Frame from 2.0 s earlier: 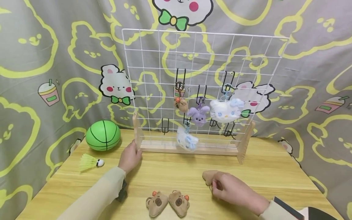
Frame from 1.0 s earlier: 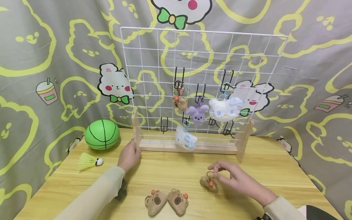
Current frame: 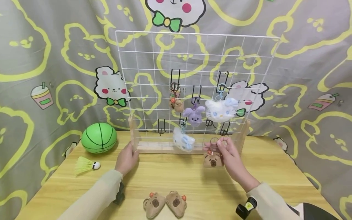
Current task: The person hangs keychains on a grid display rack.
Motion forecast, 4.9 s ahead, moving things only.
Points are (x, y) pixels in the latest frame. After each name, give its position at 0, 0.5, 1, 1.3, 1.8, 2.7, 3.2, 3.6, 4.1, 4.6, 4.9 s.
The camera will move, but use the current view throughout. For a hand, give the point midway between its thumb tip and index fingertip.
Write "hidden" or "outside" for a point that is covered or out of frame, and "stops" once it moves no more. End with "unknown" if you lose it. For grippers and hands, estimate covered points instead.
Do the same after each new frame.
brown capybara plush keychain: (212, 160) (210, 146) (207, 141) (206, 139) (206, 139) (208, 137) stops
brown capybara plush keychain: (155, 205) (155, 205) (155, 205) (155, 205) (155, 205) (155, 205) (155, 205) (155, 205) (152, 209) (153, 211) (156, 212)
right hand: (219, 143) (219, 130) (217, 125) (215, 124) (214, 128) (216, 145) (193, 174) (169, 186) (148, 201) (148, 207) (148, 208)

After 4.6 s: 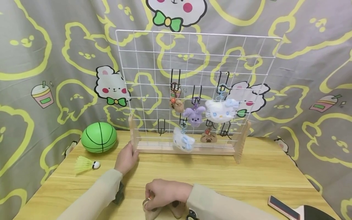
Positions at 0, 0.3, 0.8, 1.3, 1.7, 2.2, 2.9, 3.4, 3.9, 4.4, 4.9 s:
brown capybara plush keychain: (152, 211) (155, 213) (158, 214) (158, 213) (156, 208) (157, 192) (159, 159) (158, 146) stops
right hand: (147, 207) (147, 208) (148, 210) (150, 200) (155, 189) (158, 172) (163, 140) (162, 133) stops

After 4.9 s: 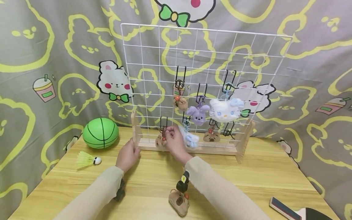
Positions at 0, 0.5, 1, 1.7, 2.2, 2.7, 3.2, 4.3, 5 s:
brown capybara plush keychain: (179, 202) (179, 202) (179, 202) (180, 209) (181, 211) (181, 208) (178, 210) (179, 211) (181, 204)
right hand: (166, 132) (168, 137) (173, 165) (174, 196) (173, 199) (178, 191) (182, 202) (182, 202) (184, 182)

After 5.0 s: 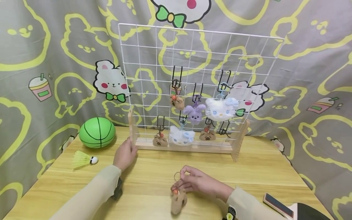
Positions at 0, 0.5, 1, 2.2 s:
brown capybara plush keychain: (178, 200) (191, 185) (222, 160) (217, 145)
right hand: (181, 179) (199, 166) (232, 145) (228, 133)

